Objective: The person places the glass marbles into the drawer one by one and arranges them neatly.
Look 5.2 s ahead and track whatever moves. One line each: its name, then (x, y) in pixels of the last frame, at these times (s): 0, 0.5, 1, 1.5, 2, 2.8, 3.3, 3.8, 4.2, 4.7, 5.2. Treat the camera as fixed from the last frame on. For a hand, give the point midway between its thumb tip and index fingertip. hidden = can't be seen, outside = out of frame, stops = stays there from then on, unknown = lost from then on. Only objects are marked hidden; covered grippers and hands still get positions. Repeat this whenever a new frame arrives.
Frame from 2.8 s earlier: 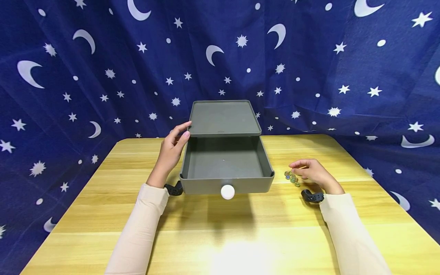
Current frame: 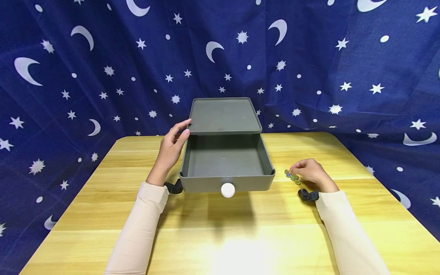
yellow-green glass marble: (291, 170) (291, 170) (294, 163) (293, 157) (291, 153) (289, 149) (288, 146) (287, 145) (285, 146) (282, 148) (278, 149)
right hand: (298, 173) (299, 170) (300, 163) (301, 157) (299, 155) (298, 151) (297, 148) (295, 147) (293, 148) (290, 150) (286, 152)

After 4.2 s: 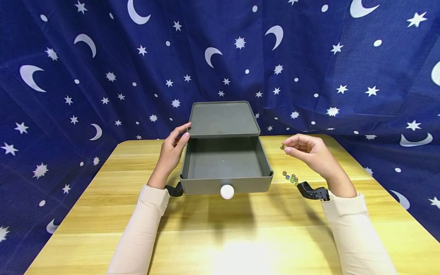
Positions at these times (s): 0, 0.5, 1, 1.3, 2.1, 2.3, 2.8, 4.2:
yellow-green glass marble: (283, 147) (280, 149) (275, 150) (271, 153) (261, 156) (258, 156) (251, 155) hidden
right hand: (290, 149) (287, 151) (283, 153) (279, 154) (269, 158) (265, 158) (257, 157) (253, 155)

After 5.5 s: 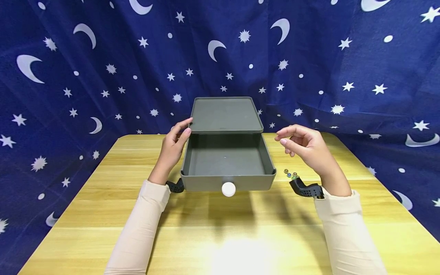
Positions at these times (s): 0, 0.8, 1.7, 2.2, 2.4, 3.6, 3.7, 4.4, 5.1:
right hand: (286, 140) (286, 146) (290, 151) (292, 155) (292, 156) (292, 165) (293, 165) (291, 170) (291, 171)

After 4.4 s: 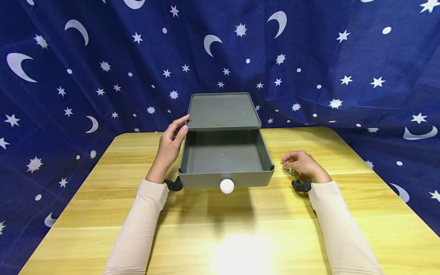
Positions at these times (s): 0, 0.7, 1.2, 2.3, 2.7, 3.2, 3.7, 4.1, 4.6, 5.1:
red-brown glass marble: (284, 167) (284, 166) (283, 164) (285, 158) (283, 153) (284, 150) (283, 148) (282, 147) (282, 145) (281, 143)
right hand: (290, 165) (290, 167) (289, 164) (290, 157) (289, 153) (287, 152) (287, 150) (287, 148) (287, 146) (287, 144)

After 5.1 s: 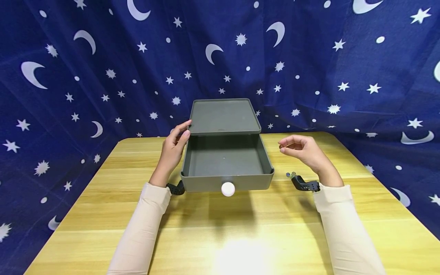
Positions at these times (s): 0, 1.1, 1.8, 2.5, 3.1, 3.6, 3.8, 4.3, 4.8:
red-brown glass marble: (280, 147) (278, 145) (274, 146) (271, 147) (267, 148) (263, 149) (260, 150) (254, 151) (250, 152)
right hand: (286, 148) (283, 146) (280, 148) (276, 149) (274, 150) (268, 151) (266, 152) (259, 152) (255, 153)

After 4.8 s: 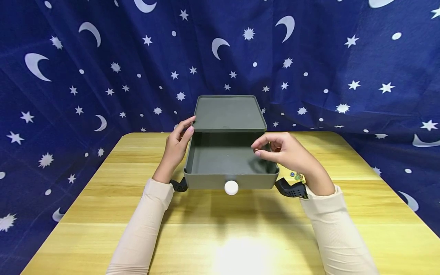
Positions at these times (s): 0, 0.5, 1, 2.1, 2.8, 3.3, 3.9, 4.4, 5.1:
red-brown glass marble: (255, 150) (251, 165) hidden hidden hidden hidden hidden hidden hidden
right hand: (260, 152) (260, 152) (261, 152) (279, 144) (290, 141) (293, 142) (296, 147) (297, 150) (300, 155)

